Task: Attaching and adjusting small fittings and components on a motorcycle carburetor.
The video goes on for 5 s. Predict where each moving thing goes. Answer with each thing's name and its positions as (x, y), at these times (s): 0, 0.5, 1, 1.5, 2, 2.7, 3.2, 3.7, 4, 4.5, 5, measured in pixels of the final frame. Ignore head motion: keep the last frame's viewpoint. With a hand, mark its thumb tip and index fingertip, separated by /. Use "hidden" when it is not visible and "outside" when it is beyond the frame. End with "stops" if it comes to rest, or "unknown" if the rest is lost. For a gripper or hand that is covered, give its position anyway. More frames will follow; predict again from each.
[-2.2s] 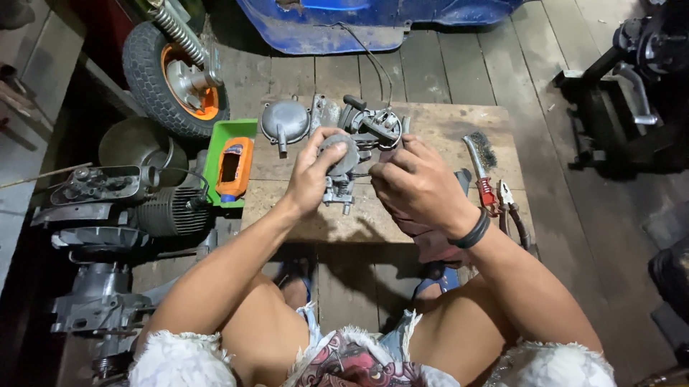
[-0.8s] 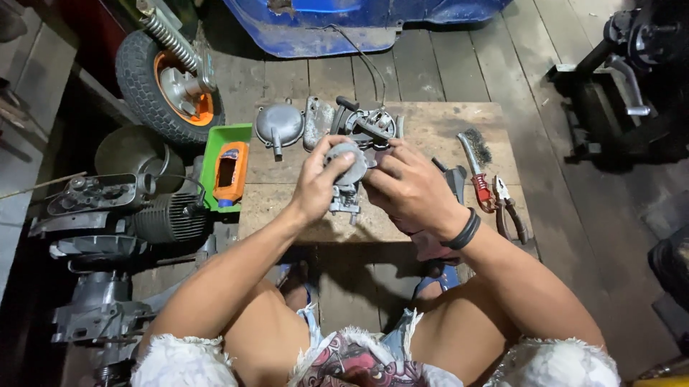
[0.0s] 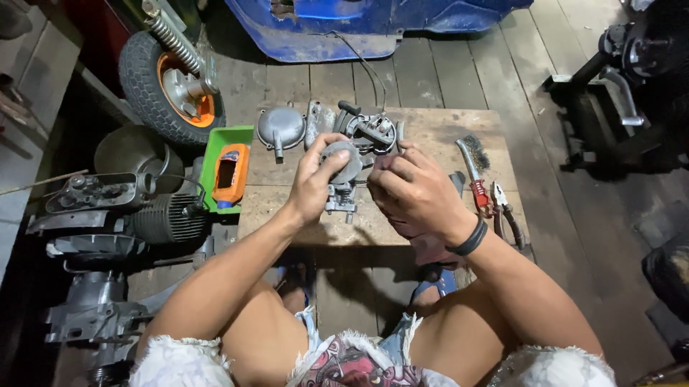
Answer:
grey metal carburetor: (341, 174) (344, 178) (348, 180) (342, 173) (342, 175) (340, 173) (345, 177) (343, 174) (342, 173) (323, 162) (337, 170)
small metal screw fitting: hidden hidden hidden hidden hidden hidden hidden (366, 180) (366, 179) (384, 161) (364, 175)
left hand: (348, 151)/(350, 140) (350, 152)/(354, 143) (356, 160)/(358, 148) (349, 152)/(351, 141) (350, 155)/(352, 144) (344, 151)/(347, 139) (352, 154)/(354, 143) (350, 152)/(352, 138) (347, 151)/(349, 136) (321, 135)/(329, 124) (336, 144)/(345, 132)
right hand: (371, 179)/(373, 173) (370, 187)/(373, 175) (361, 190)/(374, 183) (368, 184)/(373, 177) (370, 187)/(372, 177) (368, 187)/(370, 177) (368, 186)/(369, 176) (376, 181)/(376, 176) (376, 178)/(380, 178) (405, 164)/(399, 161) (388, 173)/(375, 173)

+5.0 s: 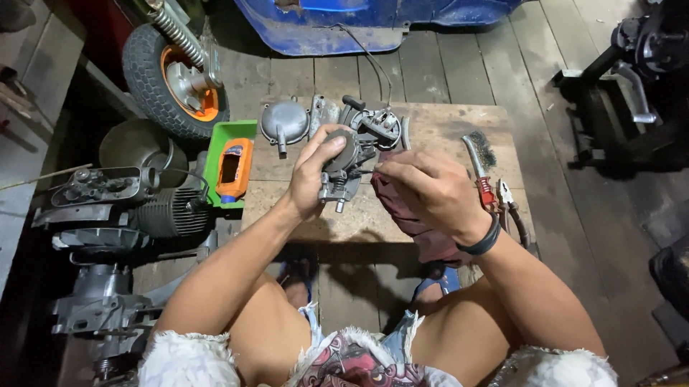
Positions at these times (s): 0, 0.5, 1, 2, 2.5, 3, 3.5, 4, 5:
left hand: (341, 139)/(351, 127) (343, 138)/(350, 128) (354, 146)/(361, 137) (360, 151)/(364, 141) (351, 144)/(355, 133) (349, 143)/(353, 131) (359, 148)/(361, 135) stops
right hand: (394, 169)/(381, 168) (391, 172)/(378, 170) (378, 178)/(366, 170) (378, 176)/(369, 171) (382, 180)/(371, 170) (391, 174)/(378, 166) (377, 178)/(372, 170) stops

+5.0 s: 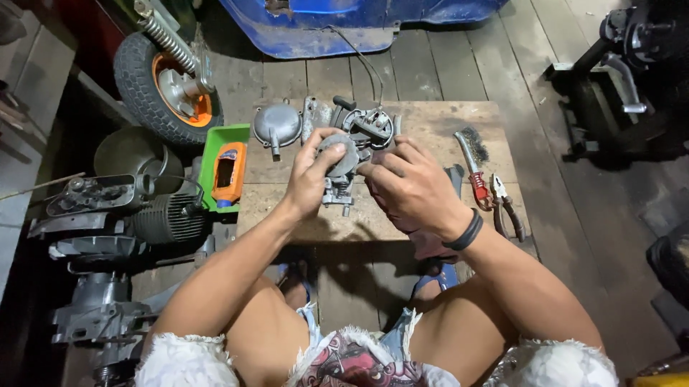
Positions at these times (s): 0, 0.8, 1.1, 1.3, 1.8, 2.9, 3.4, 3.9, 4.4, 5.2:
grey metal carburetor: (339, 169) (332, 165) (336, 167) (347, 170) (339, 166) (346, 171) (339, 168) (326, 161) (332, 165) (342, 171)
small metal screw fitting: (357, 169) (359, 170) (361, 171) (365, 170) (362, 170) (365, 171) (363, 170) (381, 156) (375, 171) (365, 170)
left hand: (345, 146)/(346, 135) (333, 142)/(338, 130) (339, 142)/(342, 132) (352, 148)/(354, 134) (342, 143)/(345, 130) (353, 150)/(356, 136) (346, 144)/(347, 132) (326, 135)/(331, 124) (332, 141)/(342, 127) (349, 148)/(354, 137)
right hand: (369, 174)/(361, 167) (377, 175)/(368, 166) (380, 172)/(370, 165) (373, 176)/(366, 167) (378, 173)/(370, 166) (374, 180)/(370, 170) (376, 175)/(369, 168) (405, 159)/(394, 154) (391, 167)/(383, 169) (381, 169)/(370, 165)

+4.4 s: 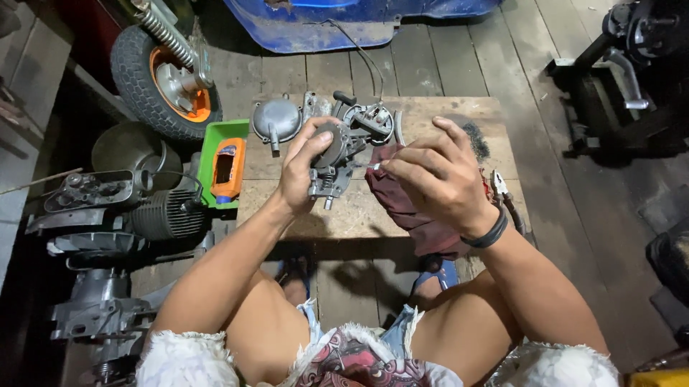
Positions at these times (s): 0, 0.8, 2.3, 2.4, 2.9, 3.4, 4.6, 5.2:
grey metal carburetor: (332, 160) (342, 167) (347, 169) (344, 167) (340, 162) (345, 165) stops
small metal screw fitting: (376, 167) (365, 166) (365, 170) (364, 169) (359, 168) (366, 172) (370, 169) (369, 166)
left hand: (332, 136)/(342, 121) (349, 143)/(354, 132) (356, 147)/(357, 136) (350, 143)/(354, 133) (349, 141)/(353, 134) (353, 144)/(354, 133) (355, 142)/(356, 128) (350, 138)/(351, 125)
right hand: (392, 162)/(384, 165) (381, 164)/(370, 161) (373, 176)/(367, 169) (376, 173)/(369, 166) (372, 171)/(365, 165) (376, 173)/(370, 168) (384, 169)/(377, 164) (379, 169)/(376, 162)

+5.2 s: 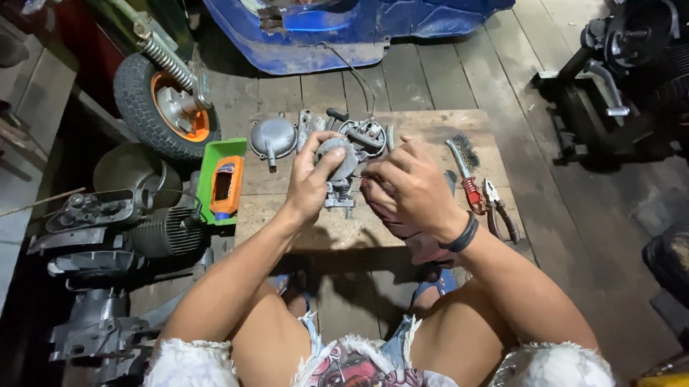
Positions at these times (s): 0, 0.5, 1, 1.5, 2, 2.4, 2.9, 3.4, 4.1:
small metal screw fitting: (360, 175) (359, 176) (359, 179) (356, 178) (356, 181) (355, 178) hidden hidden (381, 169)
right hand: (369, 178)/(367, 172) (371, 181)/(366, 172) (363, 185)/(363, 179) (361, 183)/(358, 176) (368, 180)/(366, 175) (364, 177)/(360, 173) (362, 180)/(353, 174) (363, 182)/(357, 173) (396, 174)/(391, 166)

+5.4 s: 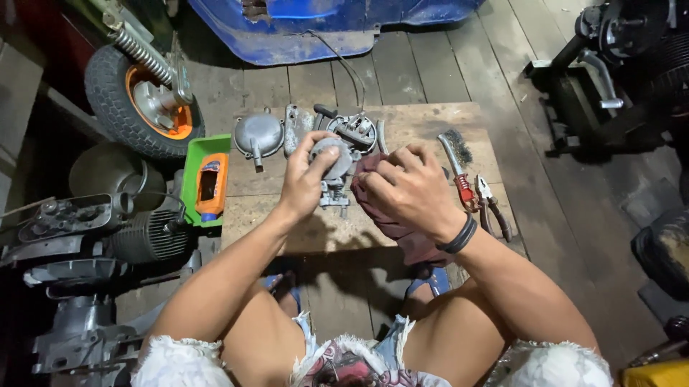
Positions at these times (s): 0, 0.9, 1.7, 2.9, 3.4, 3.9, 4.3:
left hand: (339, 149)/(342, 137) (352, 156)/(351, 143) (345, 148)/(343, 137) (338, 148)/(336, 139) (335, 148)/(332, 136) (324, 146)/(323, 135) (339, 153)/(337, 140)
right hand: (368, 175)/(371, 176) (360, 180)/(370, 182) (368, 176)/(366, 173) (359, 177)/(353, 173) (360, 175)/(358, 171) (359, 175)/(353, 171) (354, 182)/(349, 172)

